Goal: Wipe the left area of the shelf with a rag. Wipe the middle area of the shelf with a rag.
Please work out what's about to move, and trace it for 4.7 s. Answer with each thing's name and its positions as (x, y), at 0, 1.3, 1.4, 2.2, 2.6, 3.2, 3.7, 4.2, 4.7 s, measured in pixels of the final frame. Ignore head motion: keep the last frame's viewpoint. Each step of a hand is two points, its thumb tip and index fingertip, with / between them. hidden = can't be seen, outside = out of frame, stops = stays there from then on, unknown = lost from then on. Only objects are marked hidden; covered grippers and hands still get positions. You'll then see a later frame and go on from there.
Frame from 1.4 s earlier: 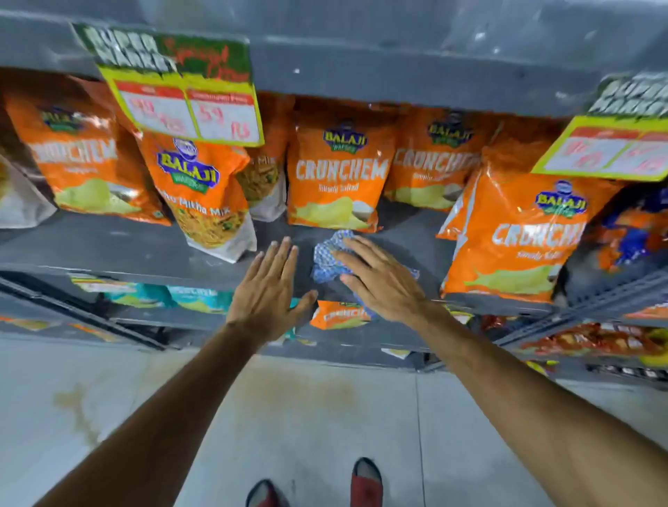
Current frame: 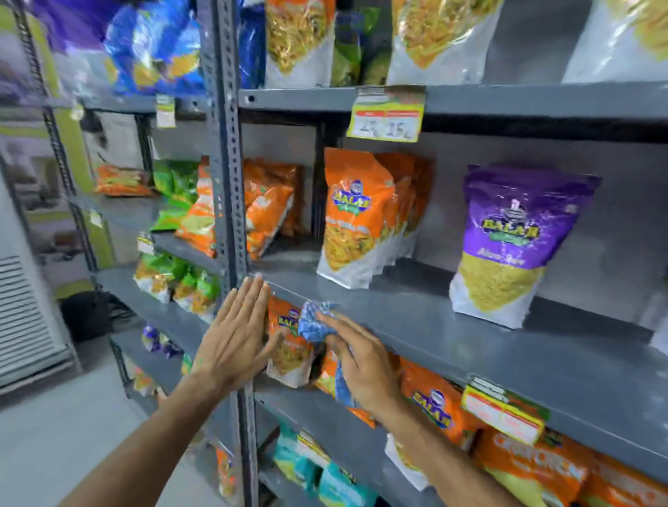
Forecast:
blue checkered rag: (318, 326) (321, 257) (313, 262) (326, 253) (295, 263) (288, 268) (285, 274) (276, 276) (340, 312)
left hand: (284, 326)/(262, 284) (246, 199)/(231, 169) (245, 198)/(232, 169) (247, 199)/(232, 168) (246, 198)/(231, 168) (245, 198)/(231, 168) (245, 198)/(231, 168) (245, 201)/(231, 172) (306, 281)/(303, 255)
right hand: (330, 338)/(319, 314) (311, 246)/(316, 246) (304, 246)/(309, 250) (321, 236)/(328, 238) (287, 243)/(284, 249) (277, 256)/(271, 255) (280, 259)/(270, 255) (278, 278)/(267, 269) (343, 307)/(327, 299)

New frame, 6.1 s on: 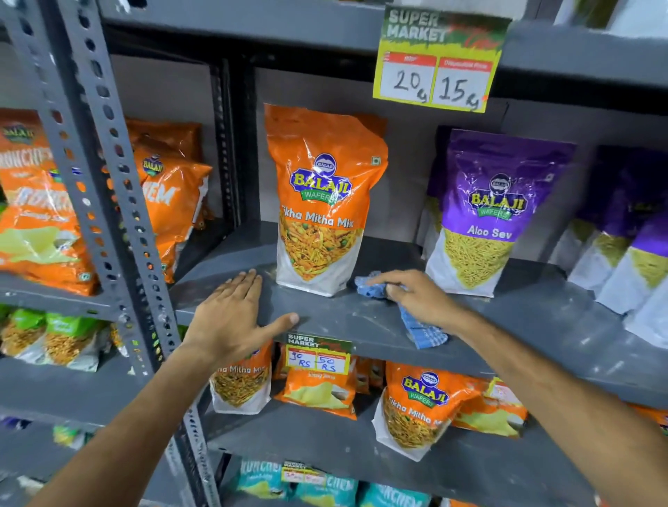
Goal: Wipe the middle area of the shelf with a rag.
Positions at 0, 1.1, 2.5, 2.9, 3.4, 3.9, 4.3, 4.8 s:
blue checkered rag: (402, 308) (412, 258) (379, 318) (374, 317) (307, 301) (404, 282) (439, 307) (390, 330)
right hand: (390, 288)/(368, 284) (381, 238)/(388, 242) (374, 296)/(339, 278) (370, 296)/(334, 279) (297, 282)/(286, 273) (384, 264)/(373, 257) (422, 289)/(407, 281) (386, 325)/(366, 316)

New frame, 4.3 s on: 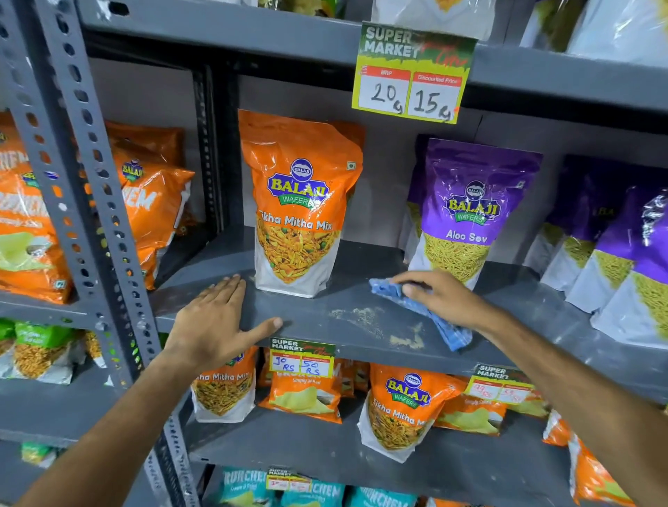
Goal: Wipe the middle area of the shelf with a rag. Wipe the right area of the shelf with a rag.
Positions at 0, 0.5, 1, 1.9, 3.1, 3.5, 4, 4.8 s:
blue checkered rag: (420, 308) (373, 332) (354, 326) (361, 336) (555, 306) (499, 276) (520, 312) (539, 326)
left hand: (278, 320)/(239, 277) (278, 321)/(240, 280) (278, 321)/(239, 279) (277, 321)/(239, 282) (455, 366)/(405, 293) stops
right hand: (403, 292)/(389, 284) (369, 327)/(349, 319) (352, 330)/(332, 317) (349, 315)/(334, 304) (547, 272)/(538, 265) (485, 260)/(474, 265) (513, 302)/(496, 290) (538, 300)/(521, 285)

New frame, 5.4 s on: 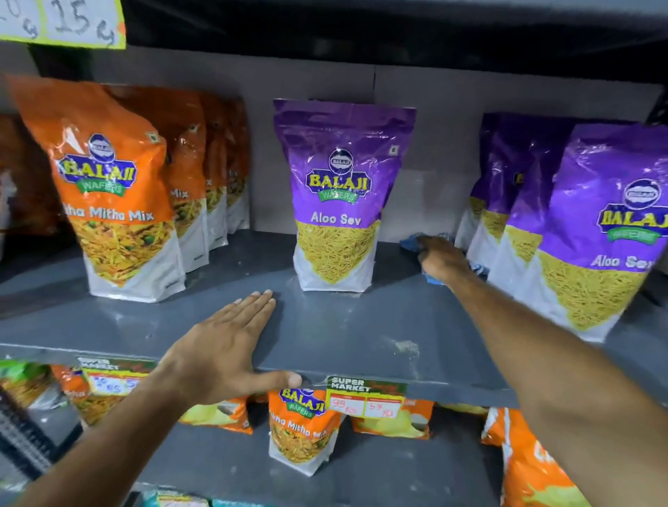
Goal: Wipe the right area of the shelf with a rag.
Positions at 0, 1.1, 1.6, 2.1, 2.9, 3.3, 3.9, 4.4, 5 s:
blue checkered rag: (430, 259) (392, 301) (368, 304) (411, 316) (343, 356) (441, 363) (467, 375) outside outside
left hand: (295, 380)/(274, 291) (297, 380)/(273, 294) (295, 380)/(272, 294) (295, 380)/(274, 295) (295, 384)/(272, 295) (293, 383)/(275, 295) (449, 417)/(413, 309) (547, 407)/(467, 306) (540, 402)/(470, 307)
right hand: (426, 254)/(416, 244) (375, 294)/(369, 279) (349, 303)/(343, 288) (395, 314)/(383, 293) (320, 349)/(309, 326) (416, 326)/(409, 310) (448, 366)/(430, 344) outside (576, 265)/(560, 261)

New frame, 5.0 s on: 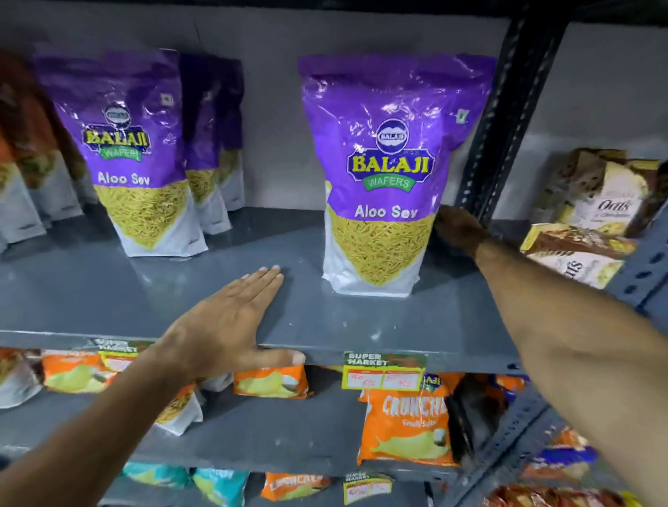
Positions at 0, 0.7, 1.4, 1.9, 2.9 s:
blue checkered rag: (472, 309) (472, 314) (424, 352) (315, 339) (264, 446)
left hand: (297, 356)/(280, 267) (297, 359)/(280, 271) (297, 360)/(280, 271) (212, 383)/(208, 282) outside/(194, 449)
right hand: (435, 223)/(425, 220) (477, 312)/(455, 278) (408, 337)/(406, 307) (298, 342)/(303, 314) (265, 454)/(243, 431)

